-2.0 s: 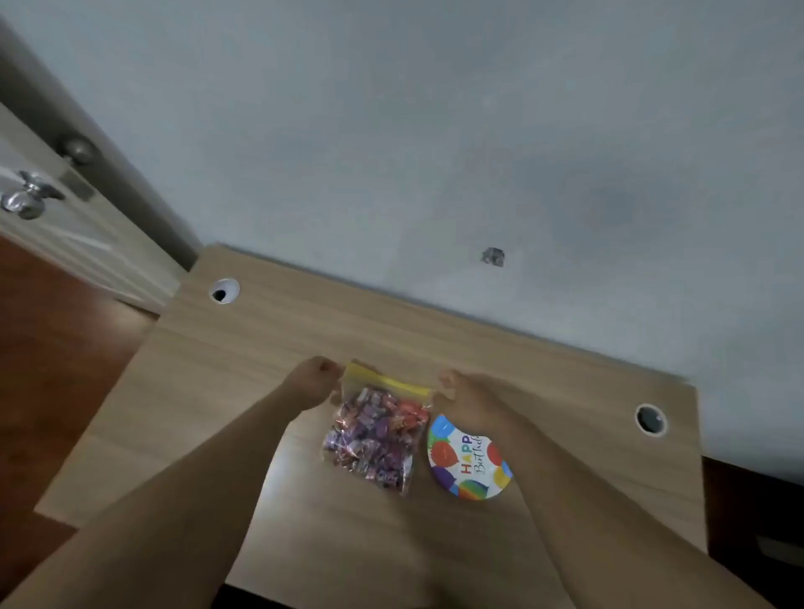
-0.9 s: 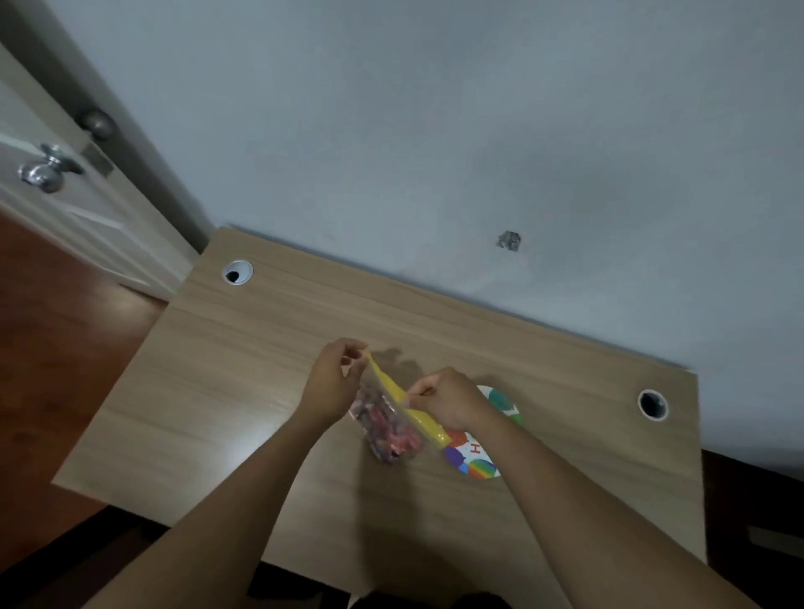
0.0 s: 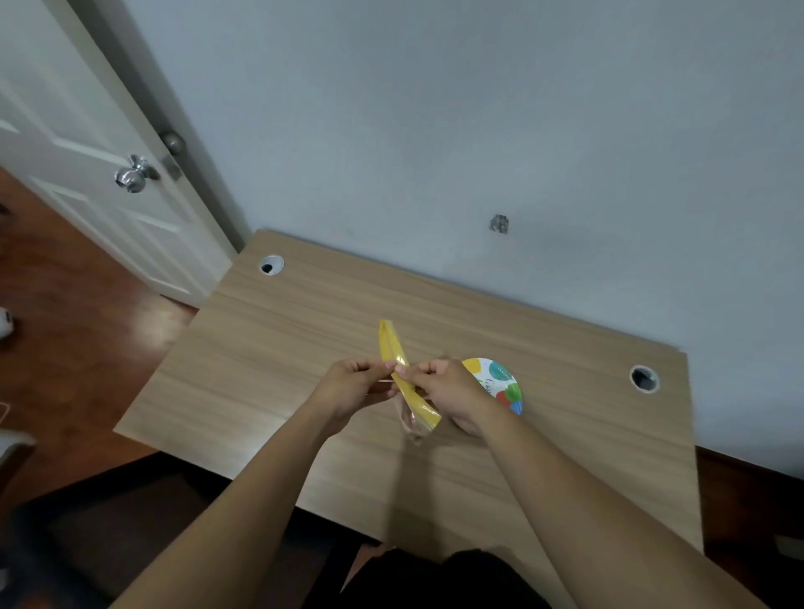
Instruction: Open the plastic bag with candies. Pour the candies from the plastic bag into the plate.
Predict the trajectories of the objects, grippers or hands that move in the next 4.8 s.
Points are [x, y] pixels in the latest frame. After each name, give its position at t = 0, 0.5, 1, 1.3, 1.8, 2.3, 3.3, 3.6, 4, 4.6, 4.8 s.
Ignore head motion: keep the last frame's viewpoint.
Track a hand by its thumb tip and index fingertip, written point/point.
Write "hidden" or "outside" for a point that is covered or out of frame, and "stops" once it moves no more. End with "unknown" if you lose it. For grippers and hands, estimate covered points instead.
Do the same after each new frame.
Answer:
clear zip bag with yellow seal: [410, 392] [420, 384] [422, 368] [427, 373] [446, 370] [460, 372] [473, 414] [480, 431] [483, 444] [478, 450] [478, 451]
left hand: [392, 366]/[400, 373] [403, 362]/[416, 371] [389, 354]/[396, 368] [371, 357]/[375, 373] [380, 373]/[384, 370] [438, 396]/[442, 370] [468, 394]/[470, 419] [487, 403]/[475, 402] [492, 419]/[484, 427] [487, 425]/[482, 433] [483, 428]/[486, 430]
right hand: [390, 370]/[402, 382] [418, 359]/[419, 373] [450, 355]/[448, 376] [475, 342]/[484, 349] [470, 331]/[477, 335] [477, 318]/[490, 324] [501, 402]/[486, 407] [501, 426]/[495, 430] [502, 442]/[494, 448] [500, 448]/[500, 464] [497, 447]/[501, 466]

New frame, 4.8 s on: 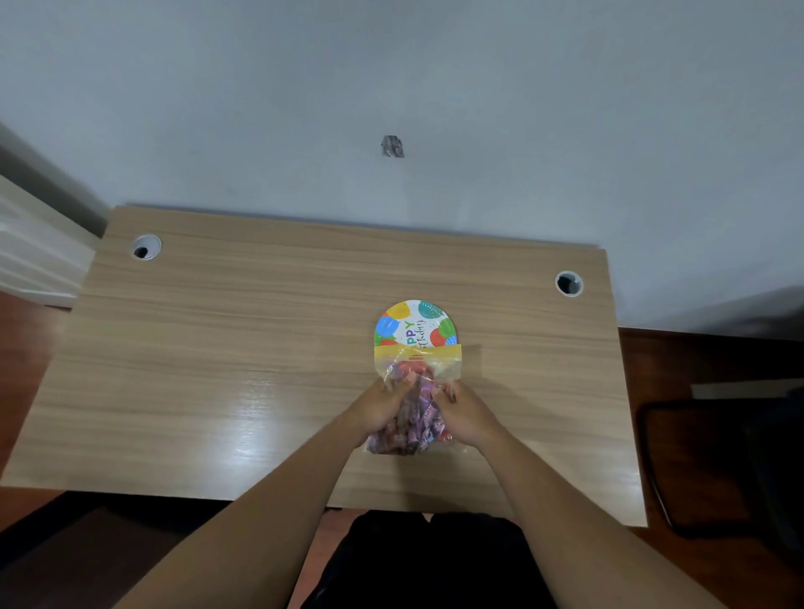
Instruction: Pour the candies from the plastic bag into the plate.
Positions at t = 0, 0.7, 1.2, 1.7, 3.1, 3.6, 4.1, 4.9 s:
left hand: [414, 376]/[419, 377] [415, 374]/[414, 386] [411, 379]/[413, 396] [416, 376]/[416, 392] [421, 402]/[403, 395] [414, 410]/[403, 395] [409, 414]/[409, 394] [406, 405]/[408, 401]
right hand: [434, 390]/[441, 406] [434, 391]/[440, 407] [431, 394]/[444, 411] [431, 393]/[439, 410] [428, 397]/[438, 408] [425, 405]/[425, 394] [436, 393]/[447, 404] [430, 395]/[431, 383]

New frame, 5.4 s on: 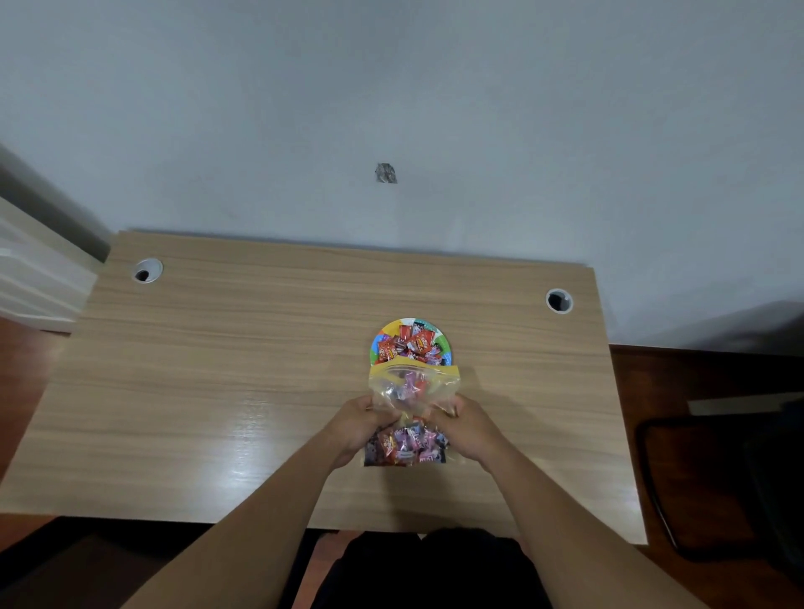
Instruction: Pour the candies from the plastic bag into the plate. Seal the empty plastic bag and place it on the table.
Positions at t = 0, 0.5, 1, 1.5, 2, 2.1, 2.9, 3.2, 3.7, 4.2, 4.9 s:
clear zip bag with yellow seal: [411, 413] [412, 414] [412, 411] [415, 415] [413, 417] [412, 415] [415, 416] [417, 416] [416, 388] [413, 326] [399, 294]
left hand: [400, 416]/[399, 412] [403, 409]/[402, 411] [403, 411]/[403, 401] [405, 412]/[404, 411] [407, 407]/[404, 410] [404, 410]/[405, 411] [411, 414]/[409, 408] [414, 412]/[412, 410] [391, 371]/[395, 381] [367, 318]/[373, 320] [340, 273]/[346, 280]
right hand: [424, 407]/[427, 403] [429, 408]/[440, 422] [432, 403]/[439, 417] [425, 412]/[425, 418] [425, 406]/[422, 410] [423, 407]/[422, 407] [426, 418]/[424, 413] [431, 418]/[426, 406] [437, 387]/[443, 416] [440, 335]/[438, 334] [424, 291]/[436, 277]

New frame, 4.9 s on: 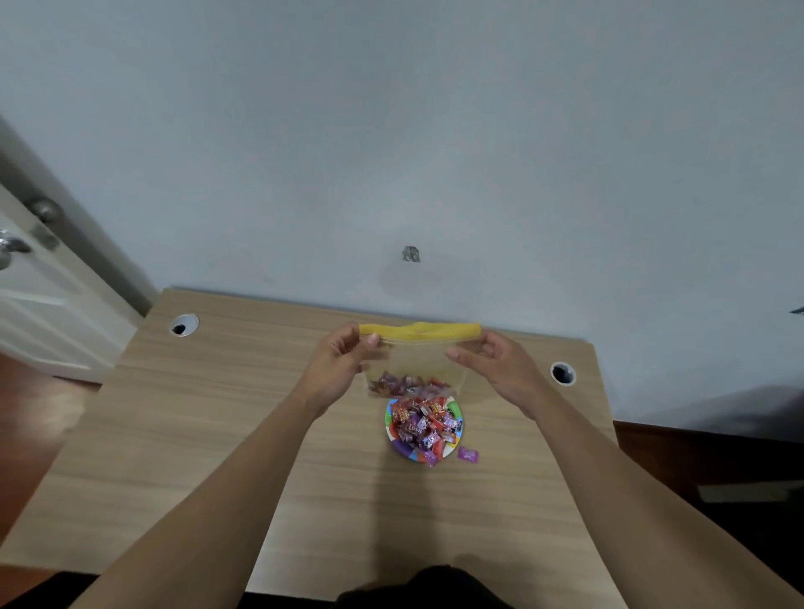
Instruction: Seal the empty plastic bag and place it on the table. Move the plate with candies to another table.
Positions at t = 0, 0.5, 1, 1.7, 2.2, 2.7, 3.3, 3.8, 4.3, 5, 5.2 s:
clear zip bag with yellow seal: [417, 359] [380, 354] [380, 358] [371, 349] [339, 347] [326, 367] [318, 379] stops
left hand: [375, 338]/[379, 344] [367, 336]/[363, 332] [365, 336]/[363, 336] [331, 317]/[327, 320] [277, 310]/[274, 317] [265, 350]/[268, 352] [240, 367]/[231, 357] [373, 399]/[377, 394] [443, 449]/[393, 388] [410, 407]/[394, 402] [398, 409]/[390, 407]
right hand: [450, 358]/[458, 346] [382, 339]/[385, 322] [369, 336]/[380, 341] [363, 330]/[377, 332] [377, 338]/[393, 341] [367, 365]/[377, 367] [375, 383]/[372, 381] [465, 437]/[469, 431] [466, 465]/[472, 453] [448, 412]/[446, 416] [467, 414]/[469, 415]

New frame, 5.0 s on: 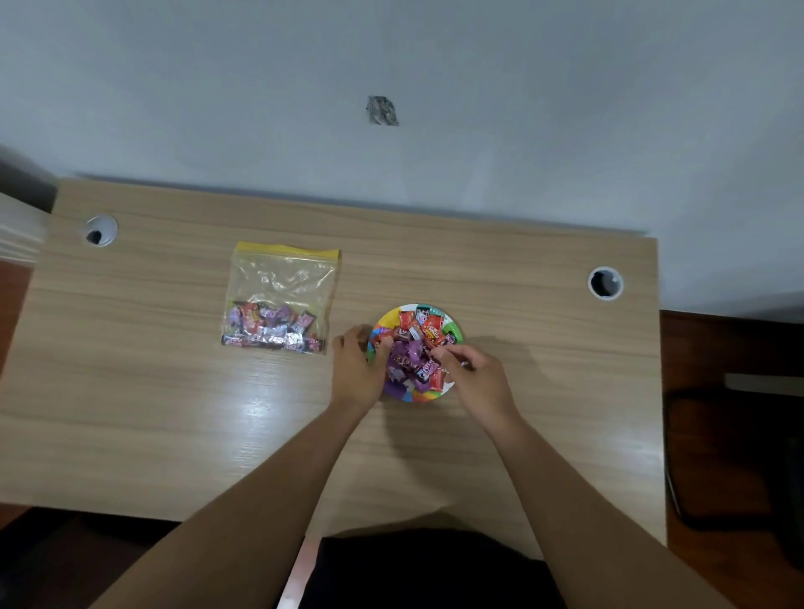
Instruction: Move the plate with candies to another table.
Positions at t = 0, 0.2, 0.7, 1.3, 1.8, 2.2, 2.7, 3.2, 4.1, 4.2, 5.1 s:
colorful birthday paper plate: [417, 353] [418, 353] [418, 367] [453, 369] [568, 430] [697, 563] outside outside outside outside outside
left hand: [391, 341]/[373, 331] [377, 342]/[370, 336] [376, 361]/[380, 354] [407, 355]/[413, 350] [535, 398]/[547, 396] [676, 534]/[681, 523] outside outside outside outside outside
right hand: [439, 351]/[437, 354] [466, 348]/[469, 346] [458, 380]/[461, 378] [504, 397]/[509, 395] [626, 487]/[628, 489] outside outside outside outside outside outside

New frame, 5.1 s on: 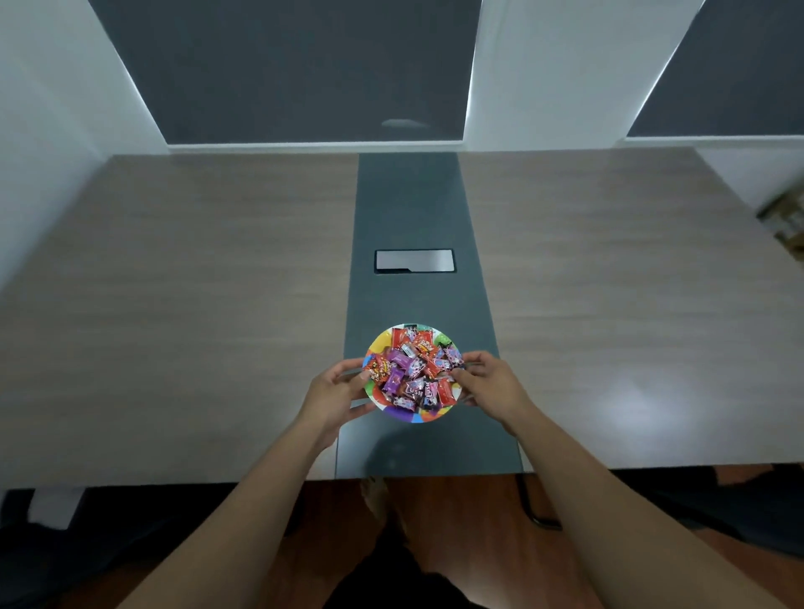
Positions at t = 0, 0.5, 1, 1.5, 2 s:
colorful birthday paper plate: [413, 373] [418, 292] [422, 262] [416, 261] [414, 263]
left hand: [370, 373]/[370, 367] [383, 285]/[386, 284] [392, 257]/[394, 257] [388, 260]/[389, 261] [387, 259]/[385, 262]
right hand: [453, 371]/[459, 366] [450, 296]/[456, 294] [447, 265]/[452, 266] [439, 265]/[443, 259] [435, 262]/[441, 262]

